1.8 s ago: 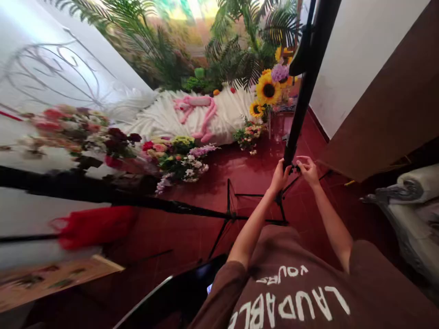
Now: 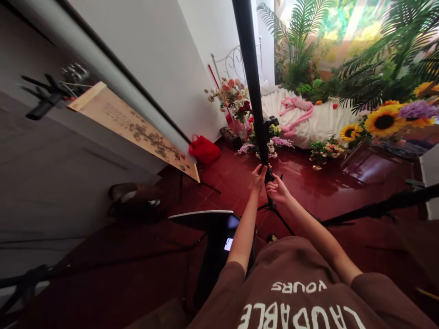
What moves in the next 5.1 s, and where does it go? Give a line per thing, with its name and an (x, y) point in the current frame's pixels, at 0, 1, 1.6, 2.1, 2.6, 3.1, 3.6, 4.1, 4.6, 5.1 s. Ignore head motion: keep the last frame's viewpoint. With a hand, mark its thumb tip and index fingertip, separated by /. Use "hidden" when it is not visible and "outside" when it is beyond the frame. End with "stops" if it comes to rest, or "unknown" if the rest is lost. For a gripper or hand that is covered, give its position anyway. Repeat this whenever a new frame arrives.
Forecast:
black light stand: (389, 205) (389, 205) (389, 205) (389, 205) (389, 205) (389, 205) (389, 205) (392, 196) (393, 194) (396, 193)
left hand: (265, 166)/(269, 166) (266, 166)/(267, 167) (259, 163)/(266, 166) (256, 163)/(268, 164) (258, 162)/(268, 166) (265, 180)/(268, 180) (312, 199)/(315, 203) (389, 211)/(385, 202) (389, 213)/(385, 203) (392, 210)/(389, 201)

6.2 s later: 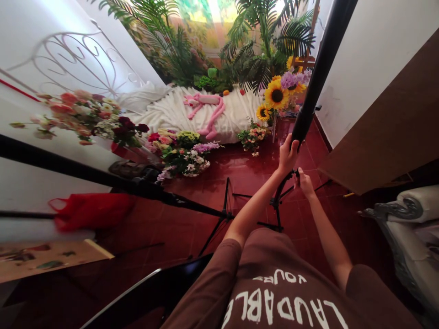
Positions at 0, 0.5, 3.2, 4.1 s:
black light stand: (294, 150) (292, 154) (272, 174) (272, 174)
black light stand: (154, 193) (154, 193) (146, 186) (139, 186)
left hand: (295, 140)/(300, 140) (300, 157)/(296, 154) unknown
right hand: (299, 167)/(296, 180) (298, 173)/(306, 177) (180, 207)/(182, 208) (174, 211)/(184, 207)

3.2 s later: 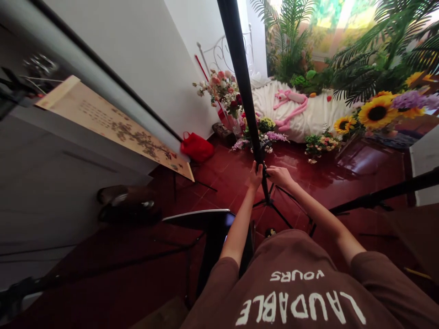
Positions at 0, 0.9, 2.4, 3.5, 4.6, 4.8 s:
black light stand: (377, 197) (377, 197) (377, 197) (414, 184) (420, 185) (416, 184)
right hand: (269, 177)/(271, 178) (266, 178)/(270, 179) (299, 195)/(300, 194) (390, 202)/(389, 211) (428, 176)/outside (428, 166)/outside

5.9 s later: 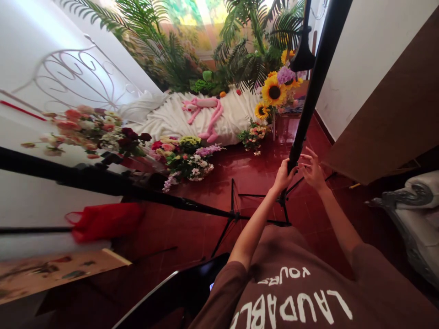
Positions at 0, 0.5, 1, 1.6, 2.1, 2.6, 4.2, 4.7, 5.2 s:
black light stand: (158, 197) (158, 197) (158, 197) (158, 197) (158, 197) (157, 193) (142, 196) (149, 188) (147, 191)
left hand: (296, 167)/(292, 160) (297, 167)/(293, 160) (296, 169)/(292, 159) (213, 209)/(215, 210) (151, 206)/(174, 195) (150, 208)/(180, 199) (146, 209)/(179, 201) (146, 198)/(171, 191) (142, 206)/(176, 196)
right hand: (300, 165)/(305, 148) (304, 167)/(305, 161) (302, 162)/(304, 160) (298, 182)/(300, 182) (265, 199)/(269, 198) (196, 207)/(203, 216) (92, 197)/(75, 167) (141, 208)/(141, 187) (174, 212)/(188, 203)

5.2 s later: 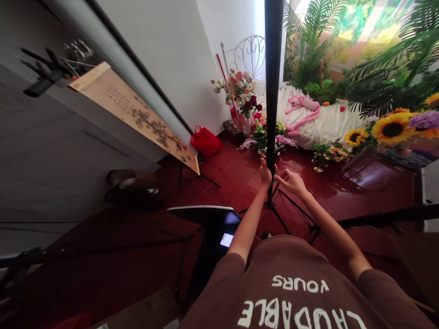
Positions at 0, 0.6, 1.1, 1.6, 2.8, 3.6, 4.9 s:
black light stand: (388, 218) (388, 218) (388, 218) (388, 218) (397, 207) (402, 206) (413, 206)
right hand: (274, 176)/(281, 177) (278, 173)/(275, 185) (281, 182)/(280, 185) (328, 217)/(329, 215) (395, 229)/(392, 227) (406, 224)/(407, 217) (434, 206)/(435, 200)

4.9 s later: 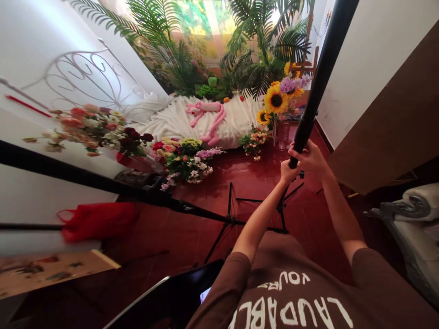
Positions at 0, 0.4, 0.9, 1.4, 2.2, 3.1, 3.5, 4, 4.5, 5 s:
black light stand: (296, 154) (295, 154) (296, 153) (295, 153) (296, 165) stops
black light stand: (154, 198) (154, 198) (154, 198) (154, 198) (154, 198) (150, 193) (152, 193) (145, 196) stops
left hand: (302, 163)/(294, 170) (302, 161)/(294, 169) (301, 161)/(294, 169) (304, 163)/(297, 169) (197, 224)/(201, 224) (177, 202)/(177, 200) (175, 202)/(175, 200) (162, 207)/(158, 202) (131, 195)/(137, 190) (121, 194)/(134, 189)
right hand: (291, 153)/(293, 146) (303, 180)/(303, 171) (301, 170)/(299, 169) (301, 173)/(300, 169) (287, 201)/(284, 197) (180, 210)/(192, 215) (181, 217)/(192, 212) (200, 222)/(210, 221) (179, 218)/(190, 215) (181, 215)/(191, 212)

